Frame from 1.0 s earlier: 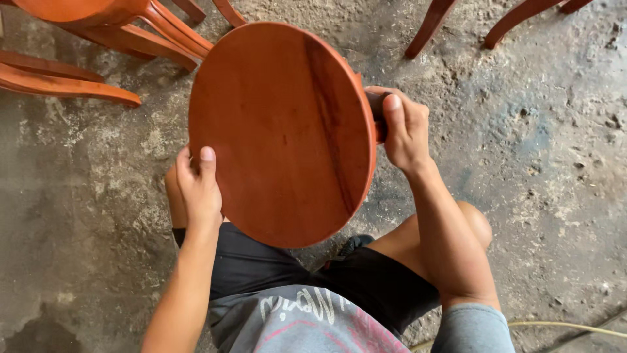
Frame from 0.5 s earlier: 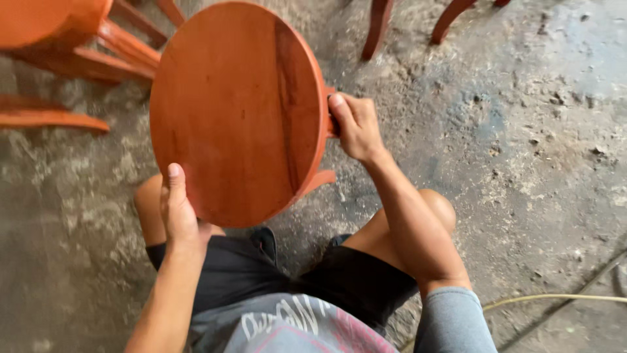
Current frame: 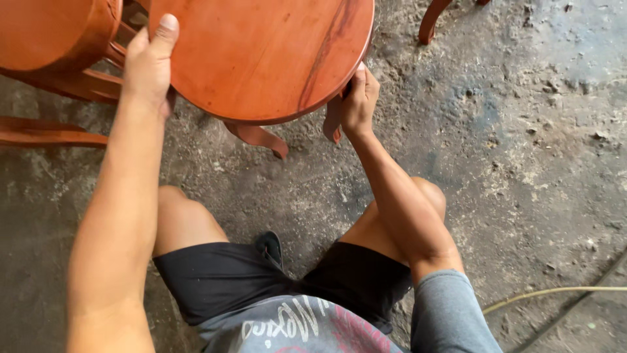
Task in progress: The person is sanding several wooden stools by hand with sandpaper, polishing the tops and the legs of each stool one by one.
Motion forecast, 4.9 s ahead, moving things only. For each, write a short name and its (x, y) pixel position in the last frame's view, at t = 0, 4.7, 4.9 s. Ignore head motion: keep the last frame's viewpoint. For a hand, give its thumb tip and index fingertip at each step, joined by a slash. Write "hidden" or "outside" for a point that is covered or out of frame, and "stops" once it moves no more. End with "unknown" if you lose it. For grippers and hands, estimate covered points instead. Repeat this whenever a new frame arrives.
round wooden stool with dark streak: (263, 49) hidden (237, 42)
folded piece of sandpaper: (348, 88) (327, 103) (346, 76)
right hand: (360, 66)/(344, 82) (326, 108)/(319, 92) (344, 80)/(335, 63)

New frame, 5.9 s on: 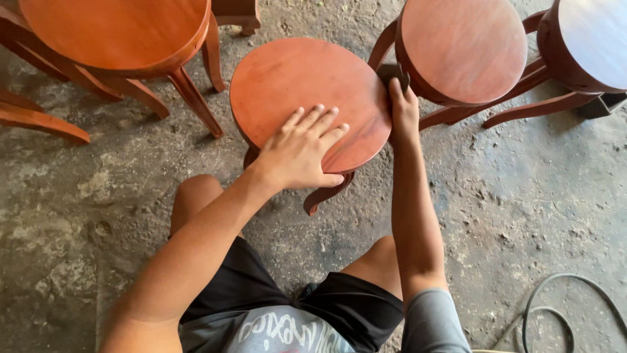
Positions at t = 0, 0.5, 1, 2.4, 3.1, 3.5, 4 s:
round wooden stool with dark streak: (310, 103) (297, 92) (289, 90) (321, 89) (302, 87) stops
folded piece of sandpaper: (392, 76) (391, 114) (364, 109) (335, 61) (288, 177) (326, 155) (323, 152)
left hand: (338, 182)/(342, 124) (346, 159)/(335, 102) (342, 146)/(343, 79) (322, 70)/(311, 67) (292, 185)/(292, 165) (326, 173)/(320, 150) (330, 176)/(320, 153)
right hand: (397, 80)/(386, 78) (387, 121)/(379, 110) (371, 118)/(373, 102) (332, 90)/(352, 65) (333, 76)/(346, 66) (336, 75)/(343, 68) (339, 75)/(345, 68)

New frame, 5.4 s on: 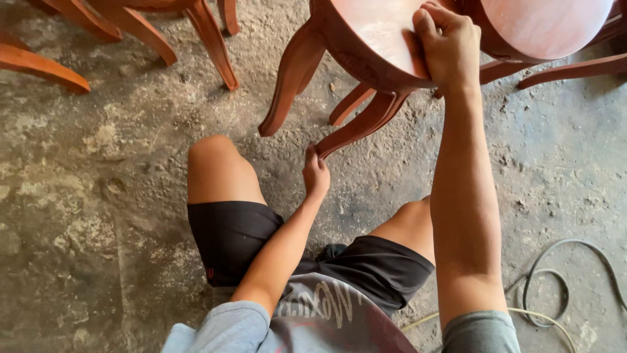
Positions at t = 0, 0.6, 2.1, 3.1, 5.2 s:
round wooden stool with dark streak: (377, 39) (387, 19) (381, 34) (386, 32) (371, 40)
folded piece of sandpaper: (315, 151) (313, 154) (335, 136) (350, 105) (382, 115)
left hand: (322, 158)/(314, 143) (319, 162)/(308, 146) (341, 151)/(335, 129) (353, 104)/(356, 102) (386, 129)/(384, 110)
right hand: (419, 10)/(421, 7) (427, 4)/(428, 9) (436, 5)/(433, 28) (432, 12)/(432, 11) (432, 19)/(435, 25)

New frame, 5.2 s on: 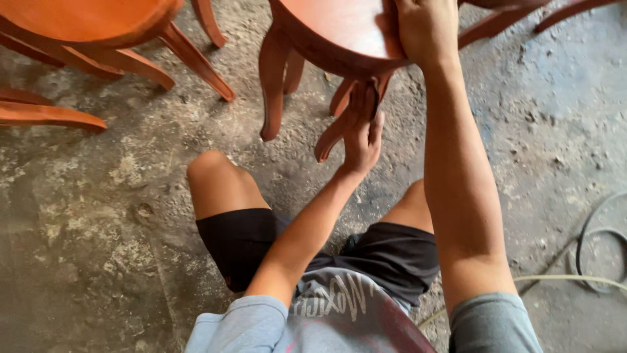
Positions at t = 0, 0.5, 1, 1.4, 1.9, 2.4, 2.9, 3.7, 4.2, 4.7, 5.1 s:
round wooden stool with dark streak: (341, 27) (343, 28) (346, 28) outside outside outside (405, 22) (405, 25) (385, 20) outside outside
folded piece of sandpaper: (370, 100) (317, 146) (340, 174) (379, 20) (404, 0) (408, 102) (438, 92) (426, 84) (432, 89) (419, 93) (421, 92)
left hand: (377, 114)/(372, 95) (327, 156)/(315, 142) (343, 173)/(340, 181) (364, 50)/(347, 45) outside (390, 75)/(376, 27) (389, 101)/(386, 55) (416, 97)/(399, 49) (393, 32)/(377, 3) outside/(351, 9) outside

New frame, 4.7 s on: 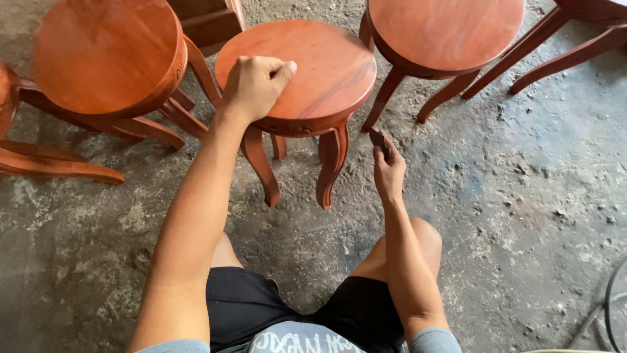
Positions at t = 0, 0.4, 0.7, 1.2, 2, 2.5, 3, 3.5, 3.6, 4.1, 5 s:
round wooden stool with dark streak: (297, 74) (297, 74) (297, 74) (297, 74) (293, 90) (285, 92) (289, 112) (285, 128) (290, 130) (312, 141) (283, 112)
folded piece of sandpaper: (378, 141) (382, 141) (378, 143) (370, 145) (377, 69) (332, 151) (413, 145) (411, 161) (405, 167) (400, 202) (411, 293)
left hand: (292, 63)/(277, 81) (283, 53)/(279, 43) (280, 47)/(276, 41) (275, 43)/(272, 40) (310, 153)/(305, 116) (305, 141)/(299, 114) (278, 136)/(267, 110) (241, 154)/(247, 140) (251, 151)/(255, 137) (302, 164)/(274, 128) (291, 164)/(274, 141)
right hand: (379, 146)/(381, 133) (382, 150)/(380, 134) (380, 154)/(380, 133) (374, 154)/(372, 140) (379, 77)/(372, 67) (339, 172)/(346, 153) (415, 161)/(418, 147) (415, 169)/(418, 162) (411, 170)/(413, 163) (408, 196)/(412, 198) (418, 309)/(420, 288)

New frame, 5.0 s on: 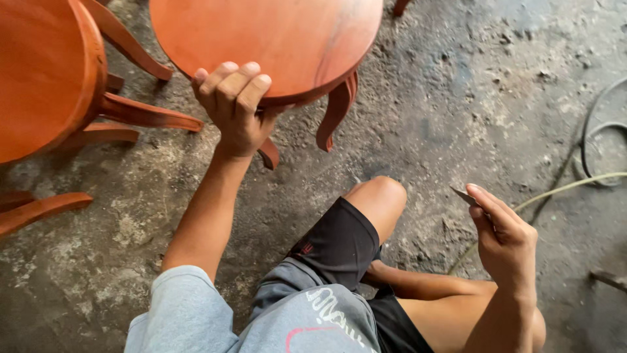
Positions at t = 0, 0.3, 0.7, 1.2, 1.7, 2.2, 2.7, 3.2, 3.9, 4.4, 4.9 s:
round wooden stool with dark streak: (266, 34) (271, 54) (278, 64) (289, 80) (255, 74) (256, 84) (297, 96) (320, 91) (316, 93) (290, 99) (225, 98)
folded piece of sandpaper: (464, 196) (467, 176) (455, 157) (460, 152) (468, 157) (470, 146) (455, 147) (448, 149) (451, 146) (463, 151) (491, 151)
left hand: (297, 105)/(267, 81) (302, 112)/(274, 90) (246, 109)/(185, 87) (256, 137)/(200, 110) (178, 93)/(157, 65) (275, 171)/(235, 154) (333, 151)/(312, 131) (330, 150)/(319, 141) (324, 151)/(312, 142) (299, 148)/(294, 138) (294, 146)/(290, 137)
right hand: (475, 208)/(474, 188) (478, 193)/(476, 172) (464, 178)/(459, 159) (470, 170)/(462, 147) (484, 180)/(473, 153) (481, 166)/(473, 144) (467, 162)/(460, 147) (463, 160)/(455, 149) (466, 158)/(459, 144) (476, 165)/(465, 148) (503, 171)/(495, 149)

